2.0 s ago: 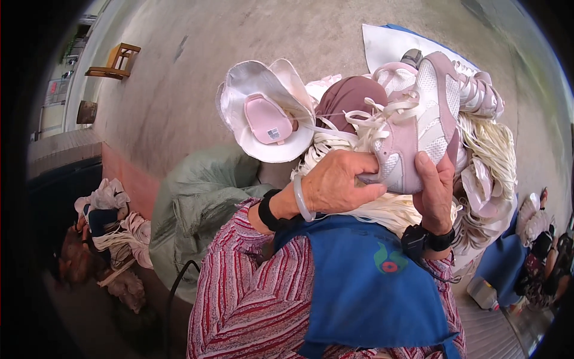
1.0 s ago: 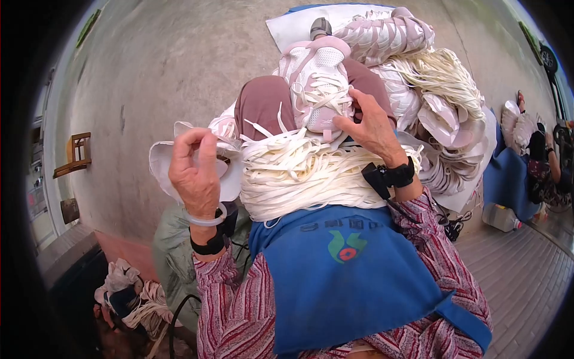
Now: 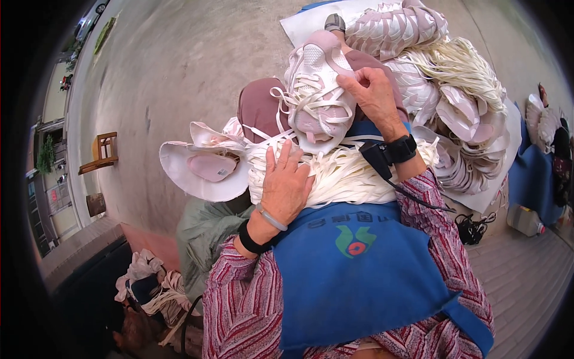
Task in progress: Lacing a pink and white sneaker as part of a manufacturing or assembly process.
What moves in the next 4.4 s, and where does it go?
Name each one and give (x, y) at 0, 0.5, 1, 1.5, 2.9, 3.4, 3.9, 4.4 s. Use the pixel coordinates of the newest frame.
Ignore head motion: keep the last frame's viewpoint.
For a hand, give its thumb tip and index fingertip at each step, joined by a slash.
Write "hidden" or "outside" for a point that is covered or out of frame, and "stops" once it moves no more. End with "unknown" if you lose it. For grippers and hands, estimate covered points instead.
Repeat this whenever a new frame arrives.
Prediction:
pink and white sneaker upper: (317, 92) (323, 79) (224, 110) (194, 122) (213, 142) (199, 112) stops
pink and white sneaker upper: hidden hidden hidden (278, 99) (321, 83) (327, 80) (331, 78) (327, 80)
left hand: (310, 178)/(306, 168) (322, 197)/(314, 190) (299, 179)/(288, 173) (219, 168)/(207, 160) (178, 116)/(165, 109) (309, 96)/(299, 77) (298, 115)/(301, 86) (289, 56)/(269, 56)
right hand: (339, 79)/(354, 85) (345, 29)/(335, 29) (231, 54)/(233, 69) (222, 165)/(223, 115) (345, 88)/(340, 68) (349, 106)/(346, 86) (345, 124)/(343, 105) (321, 132)/(322, 120)

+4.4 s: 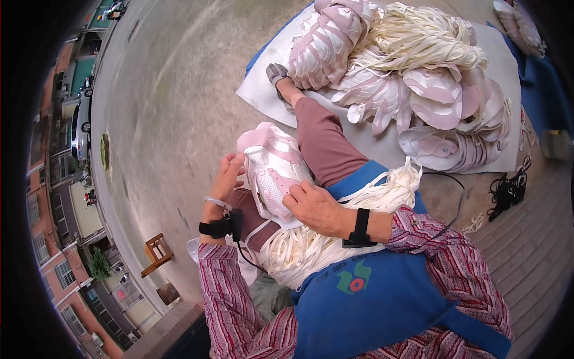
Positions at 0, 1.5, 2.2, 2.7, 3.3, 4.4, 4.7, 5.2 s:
pink and white sneaker upper: (274, 173) (279, 173) (284, 167) (286, 163) (283, 164) (279, 166) (287, 160) (287, 162)
left hand: (244, 156)/(235, 154) (265, 140)/(265, 133) (256, 127)/(275, 134) (266, 131)/(280, 139) (269, 136)/(287, 147) (256, 130)/(259, 120) (273, 134)/(273, 135) (273, 143)/(259, 135)
right hand: (300, 210)/(294, 201) (320, 203)/(311, 197) (319, 201)/(312, 196) (319, 201)/(311, 196) (319, 203)/(311, 198) (325, 204)/(319, 200) (321, 194)/(316, 188) (326, 197)/(320, 192)

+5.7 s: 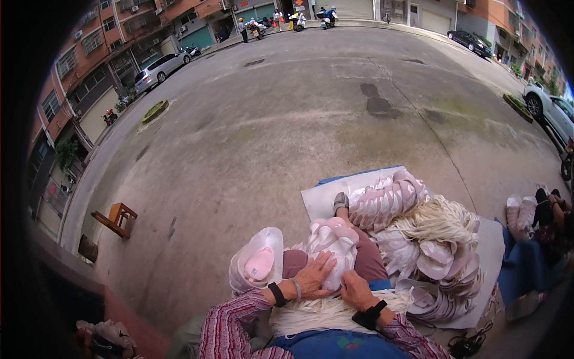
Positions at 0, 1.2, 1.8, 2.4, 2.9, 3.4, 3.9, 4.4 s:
left hand: (329, 290)/(335, 260) (332, 287)/(339, 271) (335, 293)/(342, 280) (326, 276)/(324, 261) (326, 278)/(323, 259) (345, 297)/(344, 288) (354, 312)/(358, 300) (381, 321)/(394, 303)
right hand: (344, 287)/(345, 280) (343, 281)/(348, 276) (348, 282)/(350, 276) (346, 283)/(350, 278) (347, 285)/(341, 267) (363, 316)/(365, 310) (386, 302)/(387, 295) (404, 295)/(404, 293)

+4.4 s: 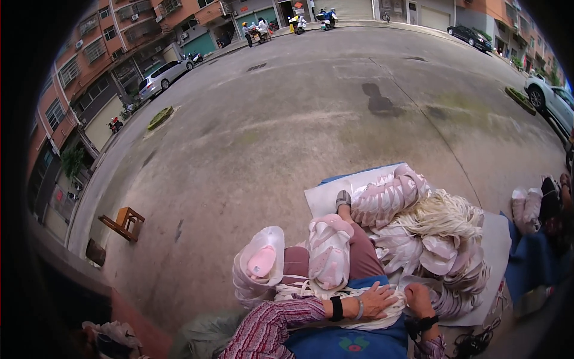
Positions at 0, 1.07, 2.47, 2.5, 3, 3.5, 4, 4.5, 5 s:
white shoelace: (401, 293) (410, 286) (425, 287) (426, 287) (439, 279) (385, 249) (381, 279) (365, 271) (305, 264)
left hand: (383, 317)/(397, 299) (393, 313)/(403, 294) (399, 305)/(406, 287) (398, 306)/(406, 288) (404, 297)/(408, 272) (377, 267)/(384, 270) (362, 248)/(371, 257) (309, 239)/(316, 246) (287, 253)/(282, 237)
right hand: (407, 290)/(406, 289) (421, 284)/(419, 284) (439, 281)/(435, 280) (442, 280)/(438, 279) (491, 255)/(490, 248) (398, 248)/(391, 239) (404, 281)/(404, 284) (432, 262)/(433, 266) (330, 256)/(331, 259)

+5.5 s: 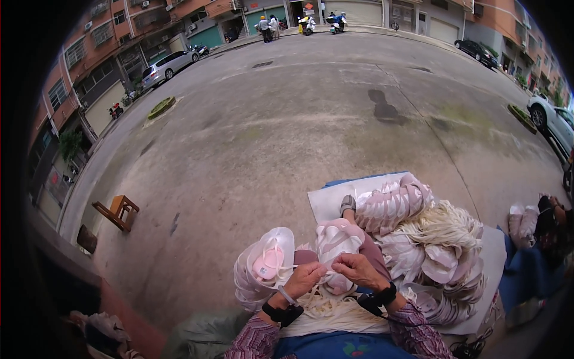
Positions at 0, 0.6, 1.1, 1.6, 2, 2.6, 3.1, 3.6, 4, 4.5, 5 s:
white shoelace: (325, 271) (304, 272) (300, 274) (342, 287) (339, 282) (338, 278) (338, 276) (353, 282) (337, 278) stops
left hand: (324, 268)/(325, 275) (330, 273)/(334, 275) (333, 277)/(335, 282) (336, 271)/(338, 278) (335, 266)/(325, 254) (329, 266)/(321, 251) (318, 246)/(321, 246) (346, 281)/(339, 276) (328, 252)/(324, 254) (340, 254)/(339, 249) (339, 254)/(340, 249)
right hand: (335, 266)/(335, 267) (333, 267)/(332, 271) (337, 274)/(334, 283) (365, 258)/(358, 262) (354, 282)/(363, 279) (353, 274)/(358, 270) (355, 253)/(353, 251) (359, 250)/(359, 251) (357, 257)/(356, 258) (352, 255)/(353, 254) (351, 255)/(351, 253)

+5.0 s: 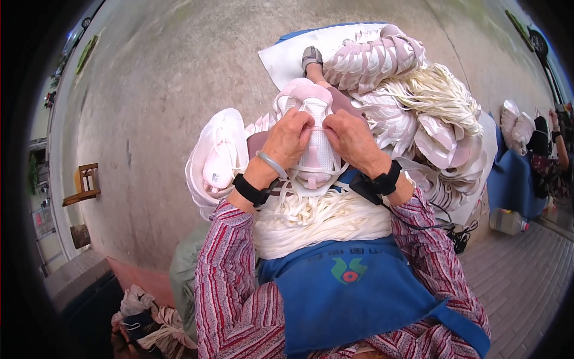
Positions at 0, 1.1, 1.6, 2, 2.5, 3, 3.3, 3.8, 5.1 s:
right hand: (326, 130)/(327, 127) (326, 128)/(328, 125) (325, 127)/(322, 123) (323, 124)/(318, 118) (319, 125)/(315, 118) (323, 128)/(320, 123) (322, 127)/(320, 121) (322, 128)/(315, 121) (319, 126)/(315, 118)

